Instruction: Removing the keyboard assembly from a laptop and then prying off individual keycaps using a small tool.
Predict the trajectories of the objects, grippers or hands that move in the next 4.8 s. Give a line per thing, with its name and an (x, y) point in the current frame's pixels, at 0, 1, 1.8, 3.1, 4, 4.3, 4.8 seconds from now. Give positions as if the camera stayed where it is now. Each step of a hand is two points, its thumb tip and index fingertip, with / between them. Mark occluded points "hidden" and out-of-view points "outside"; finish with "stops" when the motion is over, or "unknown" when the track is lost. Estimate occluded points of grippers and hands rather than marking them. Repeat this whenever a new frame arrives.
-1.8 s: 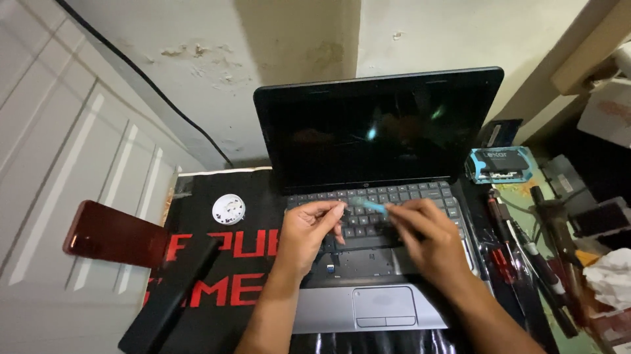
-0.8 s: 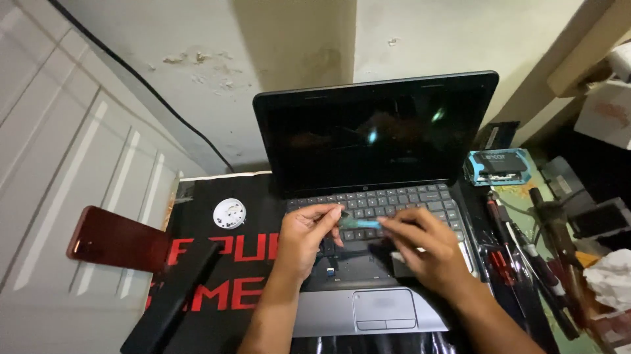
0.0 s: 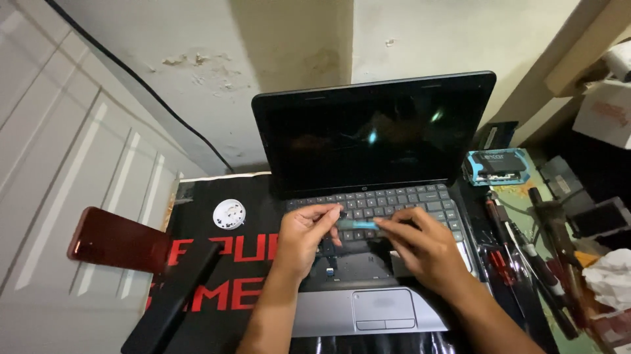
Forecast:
blue toothbrush: (372, 225) (385, 211) (384, 207) (383, 211) (374, 221) (385, 209) (389, 204)
right hand: (388, 238)/(378, 218) (395, 219)/(390, 208) (400, 222)/(392, 211) (395, 226)/(391, 206) (389, 228)/(381, 221) (399, 220)/(391, 210) (402, 213)/(396, 203)

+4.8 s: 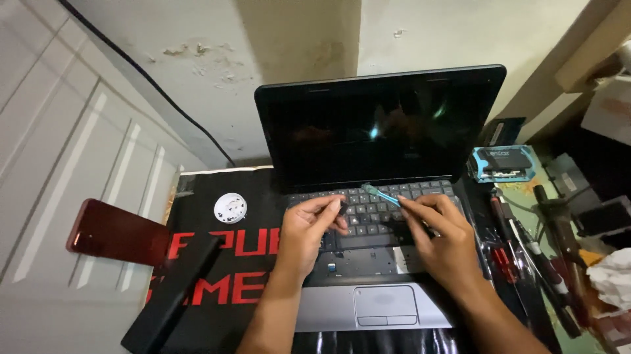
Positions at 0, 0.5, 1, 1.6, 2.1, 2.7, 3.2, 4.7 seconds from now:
blue toothbrush: (393, 201) (393, 204) (383, 214) (374, 223) (384, 208) (385, 211) (390, 211) (376, 221)
left hand: (338, 203)/(343, 196) (338, 206)/(340, 198) (340, 205)/(340, 188) (340, 207)/(332, 181) (342, 208)/(335, 182) (339, 206)/(333, 182) (342, 206)/(345, 199) (342, 207)/(335, 179)
right hand: (406, 210)/(400, 199) (401, 213)/(397, 201) (394, 223)/(387, 213) (391, 231)/(381, 222) (403, 222)/(392, 211) (398, 221)/(392, 212) (401, 217)/(395, 209) (391, 234)/(383, 215)

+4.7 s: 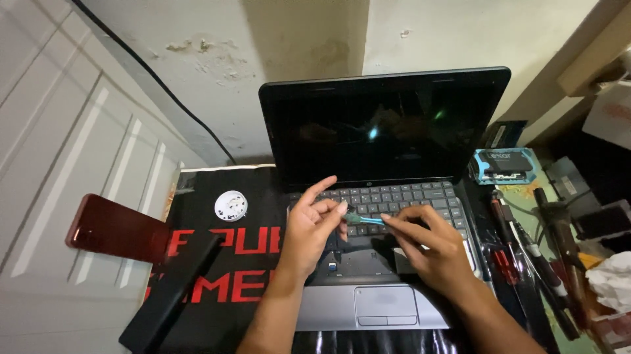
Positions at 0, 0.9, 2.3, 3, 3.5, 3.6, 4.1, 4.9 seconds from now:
blue toothbrush: (379, 221) (385, 208) (400, 200) (382, 218) (388, 210) (393, 209) (411, 199) (411, 235)
small black keycap: (349, 208) (347, 206) (353, 213) (352, 212) (356, 214) (353, 212) (356, 214) (382, 231)
left hand: (345, 207)/(338, 178) (342, 204)/(337, 178) (348, 211)/(350, 202) (347, 212)/(345, 184) (352, 217)/(349, 185) (347, 213)/(343, 183) (352, 215)/(346, 185) (363, 221)/(368, 212)
right hand: (394, 234)/(386, 215) (401, 226)/(394, 206) (410, 212)/(407, 200) (399, 226)/(390, 216) (402, 220)/(395, 213) (407, 215)/(401, 208) (418, 208)/(416, 192) (386, 243)/(384, 222)

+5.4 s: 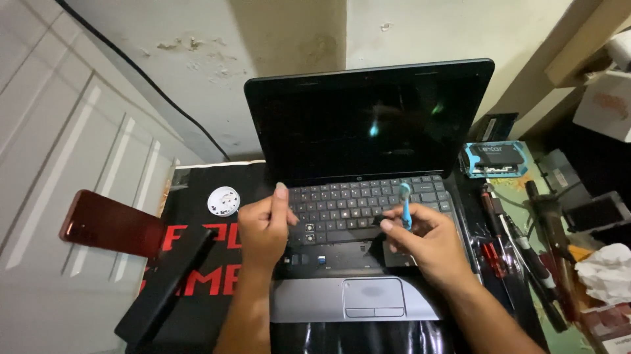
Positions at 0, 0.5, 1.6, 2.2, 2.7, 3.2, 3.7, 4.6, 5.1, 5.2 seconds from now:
blue toothbrush: (406, 213) (389, 223) (314, 217) (344, 238) (327, 262) (322, 267) (315, 269) (314, 265) (318, 259) (320, 260)
small black keycap: (380, 219) (367, 232) (309, 229) (309, 231) (309, 233) (303, 233) stops
left hand: (283, 188)/(296, 222) (304, 212)/(307, 209) (287, 215)/(278, 198) (286, 215)/(276, 200) (287, 216)/(276, 200) (294, 218)/(280, 198) stops
right hand: (383, 227)/(387, 216) (370, 237)/(363, 227) (316, 231)/(315, 223) (347, 231)/(325, 224) (323, 249)/(321, 251) (318, 261)/(318, 253) (314, 255)/(317, 252) (318, 250)/(319, 253) (326, 247)/(318, 248) (329, 251)/(319, 248)

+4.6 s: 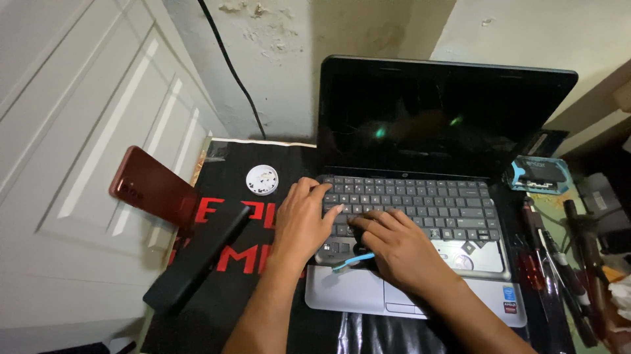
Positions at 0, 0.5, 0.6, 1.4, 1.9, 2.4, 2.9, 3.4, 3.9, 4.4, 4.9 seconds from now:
blue toothbrush: (364, 257) (365, 251) (366, 253) (503, 202) (533, 198) (570, 196) (555, 194) (546, 196) (505, 193) (421, 207) (416, 209)
black laptop keyboard: (407, 207) (407, 207) (407, 207) (406, 210) (419, 214) (433, 204) (422, 200) (417, 199) (399, 199) (399, 206) (396, 210)
left hand: (340, 208)/(327, 185) (340, 208)/(328, 184) (340, 208)/(328, 183) (335, 201)/(325, 189) (337, 201)/(332, 190) (349, 199)/(327, 178) (359, 203)/(353, 189) (354, 201)/(348, 183) (349, 197)/(341, 181) (336, 193)/(322, 187) (329, 200)/(309, 194)
right hand: (369, 242)/(369, 245) (374, 240)/(366, 240) (376, 245)/(367, 240) (491, 202)/(507, 207) (512, 195)/(507, 203) (530, 184)/(523, 197) (516, 186)/(513, 198) (508, 186)/(508, 200) (487, 195)/(503, 198) (434, 220)/(428, 207) (429, 219)/(429, 207)

